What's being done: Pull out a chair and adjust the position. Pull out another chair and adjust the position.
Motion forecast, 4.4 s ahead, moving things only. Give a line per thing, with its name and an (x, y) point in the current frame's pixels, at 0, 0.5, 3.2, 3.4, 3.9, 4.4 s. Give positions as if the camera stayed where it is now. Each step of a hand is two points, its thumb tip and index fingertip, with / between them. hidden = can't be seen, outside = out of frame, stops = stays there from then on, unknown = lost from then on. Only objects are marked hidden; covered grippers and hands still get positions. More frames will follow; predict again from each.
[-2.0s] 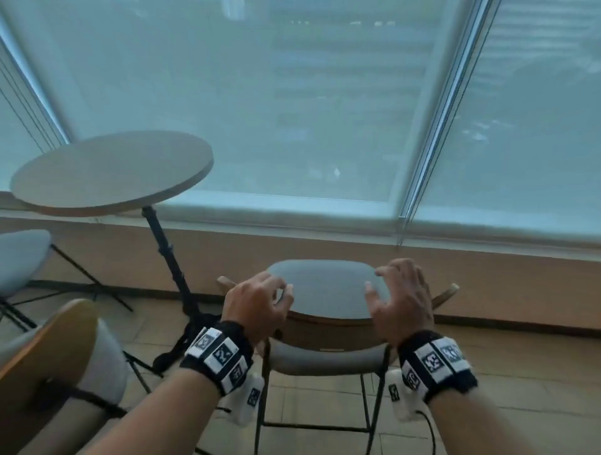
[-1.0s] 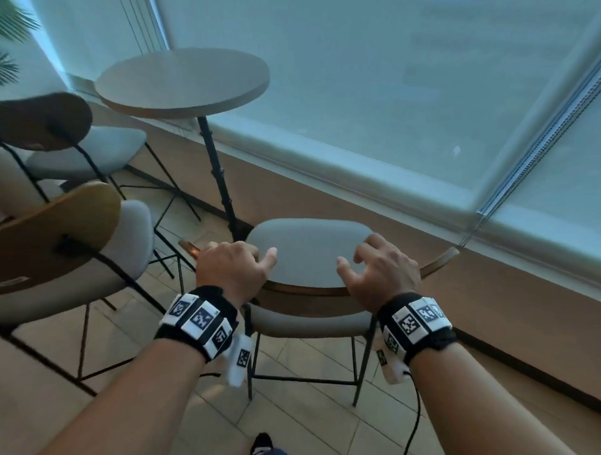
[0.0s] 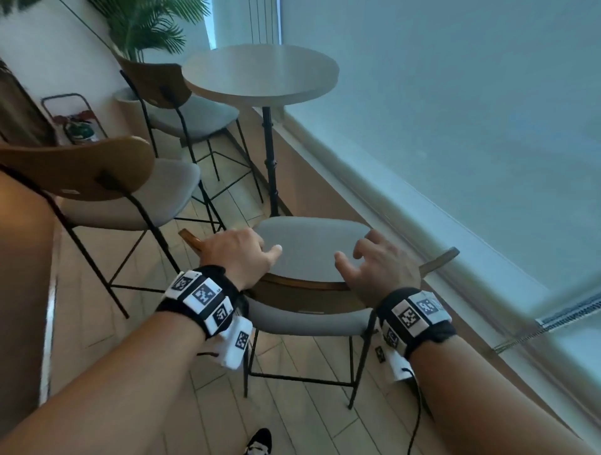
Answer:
gray stool with wooden backrest: (310, 272) (320, 276) (320, 245) stops
gray stool with wooden backrest: (127, 192) (127, 192) (127, 192) (125, 191) (120, 187) (113, 187)
left hand: (281, 239)/(255, 264) (328, 259)/(308, 293) unknown
right hand: (335, 249)/(354, 260) (378, 252)/(391, 258) unknown

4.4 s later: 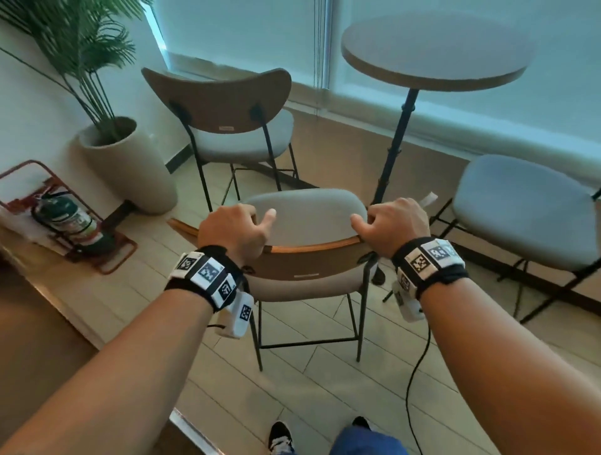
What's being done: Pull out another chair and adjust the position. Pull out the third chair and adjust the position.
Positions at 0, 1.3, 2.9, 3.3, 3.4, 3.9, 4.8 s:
gray stool with wooden backrest: (302, 244) (346, 263) (340, 256) stops
left hand: (273, 206)/(255, 233) (284, 208)/(266, 224) unknown
right hand: (352, 212)/(376, 237) (369, 265)/(385, 298) unknown

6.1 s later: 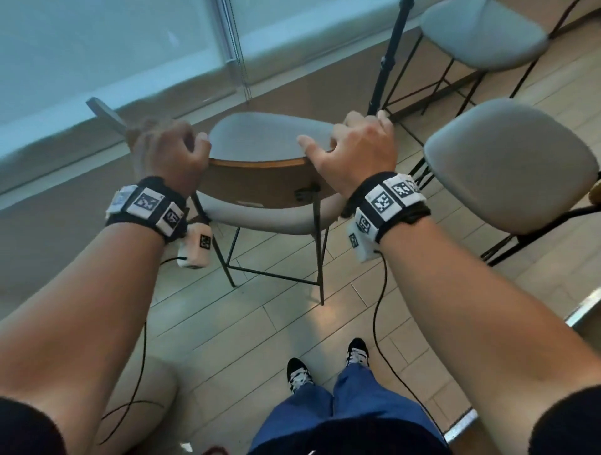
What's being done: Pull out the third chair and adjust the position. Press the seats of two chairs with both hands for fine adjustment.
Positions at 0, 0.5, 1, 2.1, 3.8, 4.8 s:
gray stool with wooden backrest: (512, 164) (512, 164) (512, 164) (512, 164) (512, 164) (497, 164)
gray stool with wooden backrest: (270, 171) (278, 167) (284, 162) (288, 141) (300, 135) (302, 131)
left hand: (200, 127)/(193, 152) (202, 140)/(207, 164) (219, 135)/(219, 119) (203, 93)/(213, 81) unknown
right hand: (303, 134)/(334, 146) (305, 132)/(342, 166) (276, 143)/(307, 178) (236, 117)/(263, 146) unknown

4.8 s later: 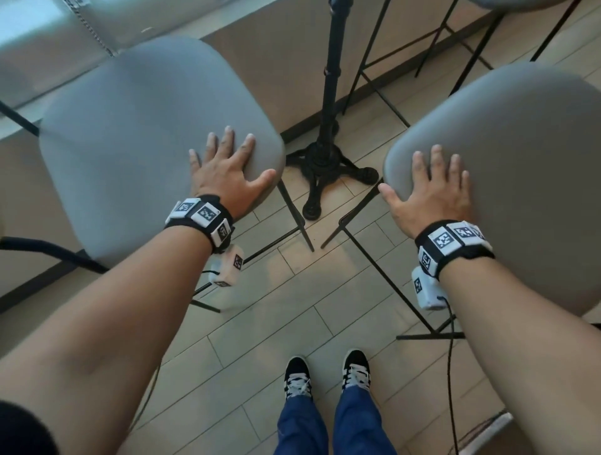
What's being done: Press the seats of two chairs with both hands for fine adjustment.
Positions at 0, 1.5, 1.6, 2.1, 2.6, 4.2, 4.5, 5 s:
gray stool with wooden backrest: (516, 5) (516, 5) (516, 5) (516, 5) (516, 5) (516, 5) (516, 5) outside
gray stool with wooden backrest: (507, 188) (497, 192) (497, 192) (500, 195) (482, 204) (482, 204) (482, 204) (486, 208)
gray stool with wooden backrest: (155, 148) (148, 154) (148, 152) (147, 155) (162, 165) stops
left hand: (273, 169)/(250, 133) (261, 181)/(243, 147) (261, 180)/(243, 146) (262, 184)/(247, 154) unknown
right hand: (386, 182)/(421, 151) (366, 196)/(395, 164) stops

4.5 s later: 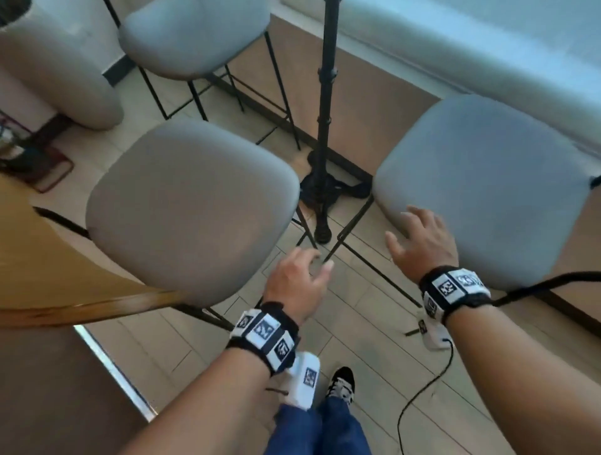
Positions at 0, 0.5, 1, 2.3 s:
left hand: (332, 263)/(324, 259) (296, 207)/(277, 180) (295, 216)/(281, 190) (295, 225)/(285, 203)
right hand: (388, 237)/(401, 218) (385, 202)/(405, 179) (383, 208)/(406, 181) (381, 205)/(399, 181)

